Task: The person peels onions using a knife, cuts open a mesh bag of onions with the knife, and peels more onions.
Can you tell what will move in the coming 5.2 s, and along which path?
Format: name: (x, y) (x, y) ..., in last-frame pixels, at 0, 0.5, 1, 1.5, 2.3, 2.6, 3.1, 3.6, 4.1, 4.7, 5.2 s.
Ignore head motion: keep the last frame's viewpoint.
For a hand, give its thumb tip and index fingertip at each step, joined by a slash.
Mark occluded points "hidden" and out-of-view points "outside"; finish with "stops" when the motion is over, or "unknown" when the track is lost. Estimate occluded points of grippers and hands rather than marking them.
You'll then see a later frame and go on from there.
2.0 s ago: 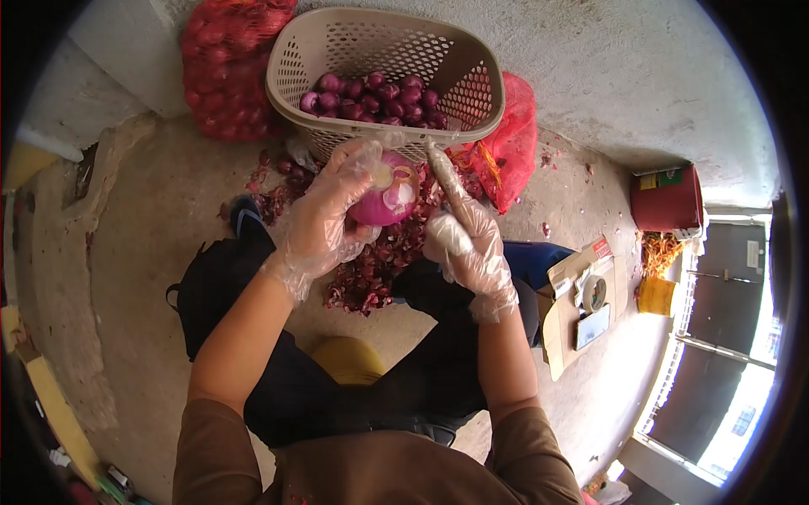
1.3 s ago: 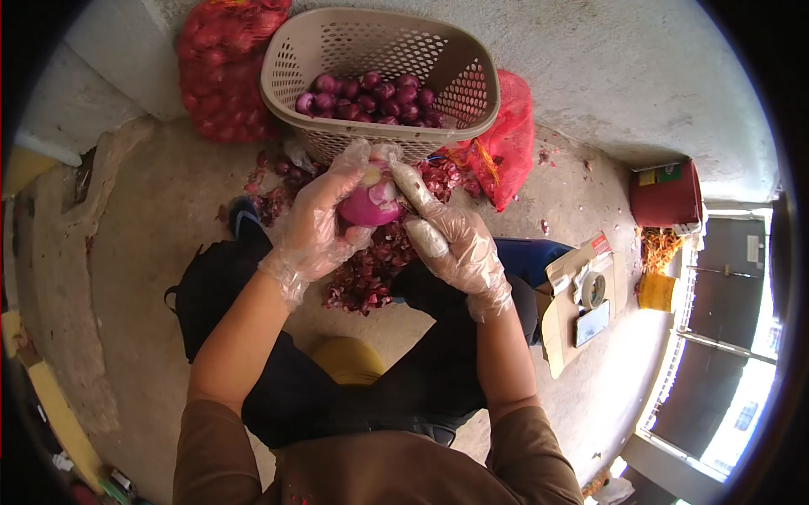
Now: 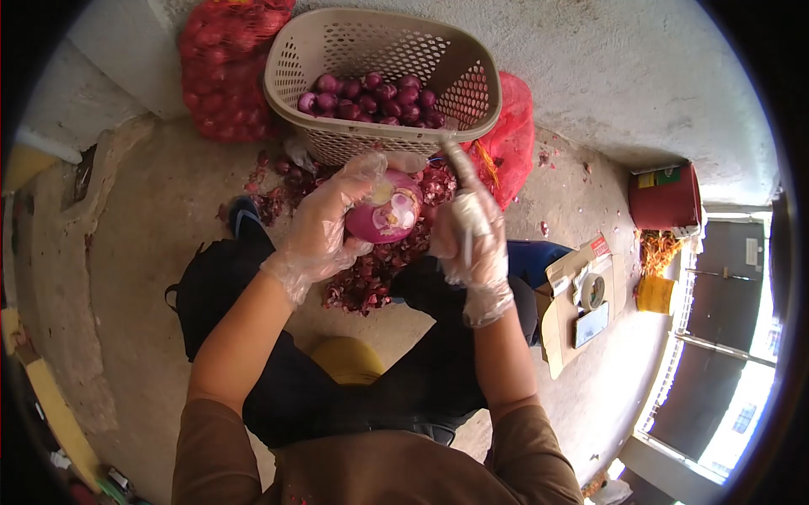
peeled purple onion: (384, 208) (378, 207) (381, 209) (376, 202) (374, 223) (375, 225) (375, 197) (374, 178) (375, 125) (340, 86) (340, 86)
small blue-handled knife: hidden (433, 234) (442, 217) (452, 200) hidden hidden (472, 201) (426, 218) (430, 207) (423, 202) (419, 210)
left hand: (368, 174)/(410, 163) (367, 163)/(401, 156) (366, 159)/(401, 169) (359, 160)/(394, 157) (373, 178)/(407, 175) (374, 174)/(410, 181) (358, 162)/(388, 159) (350, 153)/(369, 142) (375, 103)/(386, 103) (409, 189)/(409, 195) (316, 68)/(306, 72)
right hand: (460, 193)/(439, 151) (415, 251)/(415, 171) (413, 238)/(407, 177) (464, 219)/(426, 168) (411, 238)/(398, 185) (410, 239)/(398, 187) (447, 211)/(466, 150) (412, 227)/(426, 216) (422, 225)/(440, 172) (419, 220)/(439, 157) (414, 230)/(434, 171)

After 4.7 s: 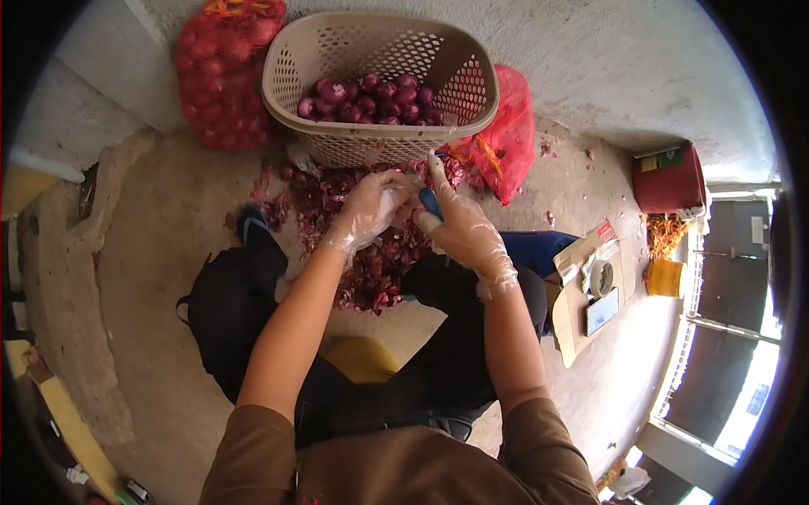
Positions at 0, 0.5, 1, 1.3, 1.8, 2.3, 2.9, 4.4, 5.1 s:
small blue-handled knife: (427, 199) (424, 207) (421, 215) (420, 216) (416, 214) (413, 214) (398, 209) (390, 173) (427, 179)
full red mesh bag of onions: (224, 78) (224, 78) (224, 78) (224, 78) (240, 29) (227, 52) (223, 98) (321, 154) (320, 160)
left hand: (413, 187)/(413, 192) (312, 75)/(303, 79) (266, 54)/(243, 28) (272, 54)/(248, 29) (250, 60)/(233, 56) (221, 92)/(211, 98) (247, 162)/(233, 151) (309, 135)/(282, 125) (308, 93)/(292, 96)
right hand: (424, 217)/(440, 154) (420, 227)/(436, 168) (416, 233)/(421, 178) (418, 232)/(418, 183) (417, 231)/(415, 185) (413, 232)/(411, 186) (400, 226)/(395, 179) (367, 175)/(386, 135) (414, 192)/(429, 147)

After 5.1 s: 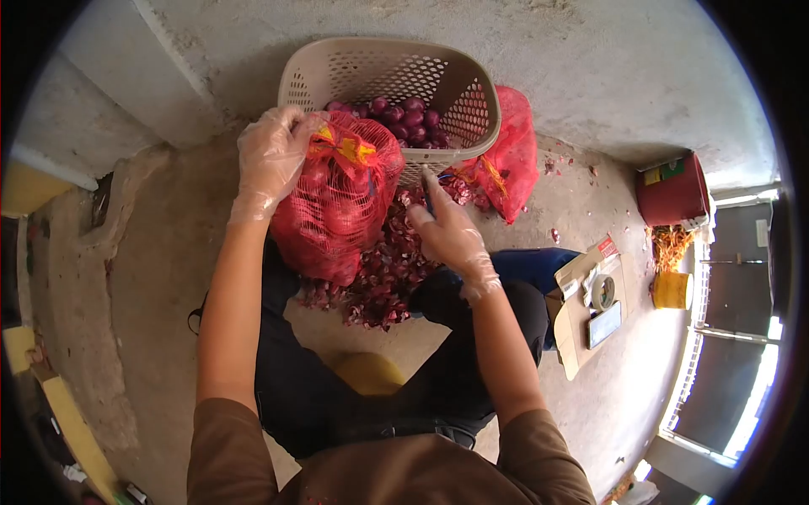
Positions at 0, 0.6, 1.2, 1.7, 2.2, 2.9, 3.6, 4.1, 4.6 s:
small blue-handled knife: (427, 199) hidden hidden (383, 205) hidden hidden hidden hidden hidden
full red mesh bag of onions: (334, 196) (326, 198) (321, 195) (318, 199) (312, 198) (302, 202) (327, 202) stops
left hand: (317, 119)/(303, 121) (312, 132)/(307, 139) (289, 115)/(283, 127) (310, 142)/(297, 145) (296, 138)/(292, 143) (300, 141)/(290, 142) (353, 166)/(349, 119) (362, 149)/(362, 141) (335, 121)/(330, 112)
right hand: (415, 212)/(429, 170) (348, 205)/(357, 189) (411, 186)/(418, 174) (384, 215)/(394, 184) (384, 186)/(399, 183) (344, 199)/(352, 191) (429, 186)/(434, 181) (399, 188)/(407, 180) (497, 160)/(503, 155)

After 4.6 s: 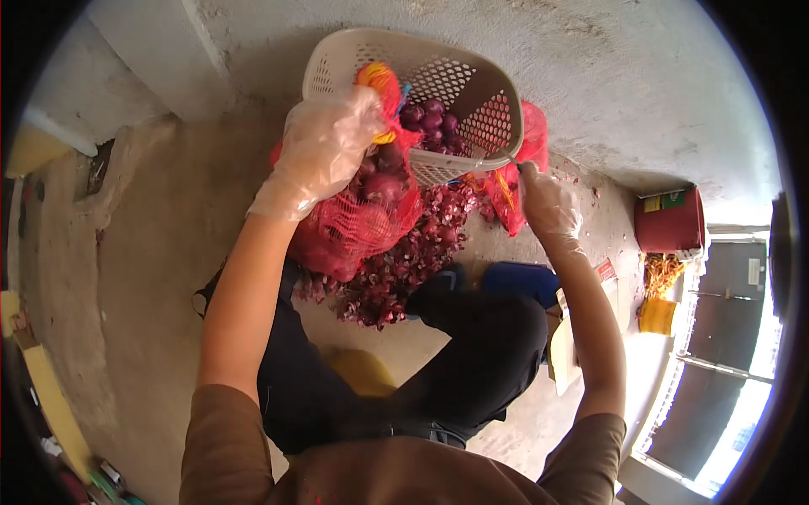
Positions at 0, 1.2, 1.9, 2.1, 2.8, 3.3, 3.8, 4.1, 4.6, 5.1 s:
small blue-handled knife: hidden (450, 183) (445, 181) (448, 185) (459, 201) (467, 212) (488, 221) (484, 228) (449, 254) (452, 248)
unpeeled red onion: hidden hidden (369, 146) (411, 196) (424, 215) (440, 240) (438, 247) (438, 256) (434, 243) (426, 239)
left hand: (377, 117)/(372, 107) (390, 183)/(391, 155) (382, 164)/(382, 141) (424, 197)/(424, 159) (419, 218)/(439, 153) (428, 213)/(449, 217) (425, 208)/(451, 214) (430, 222)/(456, 223) (430, 219)/(452, 212) (423, 217)/(443, 200)
right hand: (520, 178)/(526, 173) (435, 190)/(428, 177) (436, 189)/(428, 182) (435, 193)/(422, 197) (450, 188)/(431, 187) (480, 187)/(455, 195) (493, 235)/(471, 215) (488, 251)/(473, 215) (446, 266)/(466, 208) (441, 261)/(455, 205)

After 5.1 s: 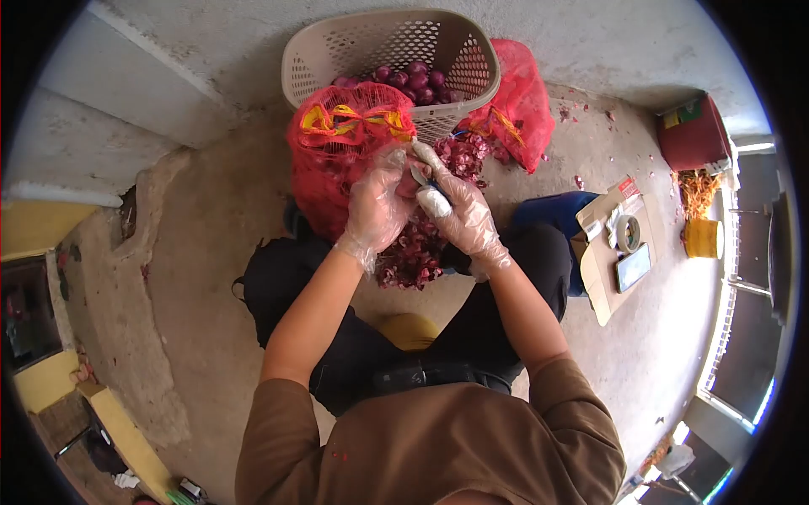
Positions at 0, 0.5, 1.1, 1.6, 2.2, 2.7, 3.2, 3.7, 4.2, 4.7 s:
small blue-handled knife: (427, 182) (434, 182) (460, 186) (450, 181) (430, 187) (434, 200) (433, 172) (452, 144) (432, 180) (455, 152)
unpeeled red onion: (404, 181) (411, 190) (417, 189) (415, 182) (413, 190) (418, 191) (409, 185) (413, 167) (405, 162) (405, 170)
left hand: (393, 161)/(413, 143) (398, 162)/(425, 164) (387, 153)/(429, 157) (401, 165)/(422, 147) (401, 174)/(423, 152) (387, 159)/(433, 154) (374, 140)/(428, 143) (381, 140)/(425, 141) (373, 134)/(413, 126) (376, 140)/(413, 129)
right hand: (420, 195)/(421, 144) (428, 195)/(417, 161) (457, 201)/(438, 168) (451, 196)/(463, 158) (436, 205)/(442, 158) (425, 219)/(445, 150) (431, 191)/(427, 151) (457, 166)/(446, 131) (430, 197)/(447, 121) (446, 172)/(444, 130)

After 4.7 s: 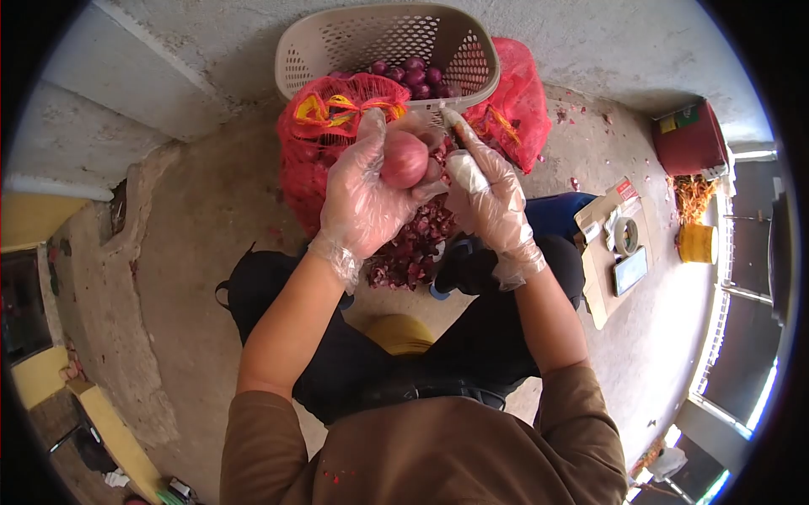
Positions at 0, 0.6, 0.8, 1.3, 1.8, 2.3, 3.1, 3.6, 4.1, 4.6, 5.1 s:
small blue-handled knife: (455, 143) (445, 181) (439, 184) (438, 186) (447, 199) (452, 212) (444, 205) (448, 199) (445, 184) (448, 198) (439, 187)
unpeeled red onion: (402, 159) (408, 147) (407, 149) (409, 153) (415, 174) (416, 188) (412, 185) (405, 171) stops
left hand: (372, 126)/(412, 117) (388, 122)/(405, 96) (390, 134)/(405, 101) (400, 137)/(414, 105) (385, 127)/(430, 134) (387, 136)/(441, 149) (388, 140)/(437, 138) (371, 125)/(438, 133) (360, 125)/(434, 131) (362, 124)/(438, 132) (355, 123)/(438, 133)
right hand: (446, 162)/(444, 119) (446, 198)/(444, 134) (438, 202)/(440, 140) (442, 202)/(439, 147) (456, 215)/(442, 149) (465, 235)/(438, 160) (461, 233)/(437, 161) (453, 225)/(432, 152) (451, 214)/(433, 152) (451, 222)/(432, 153) (444, 212)/(426, 150)

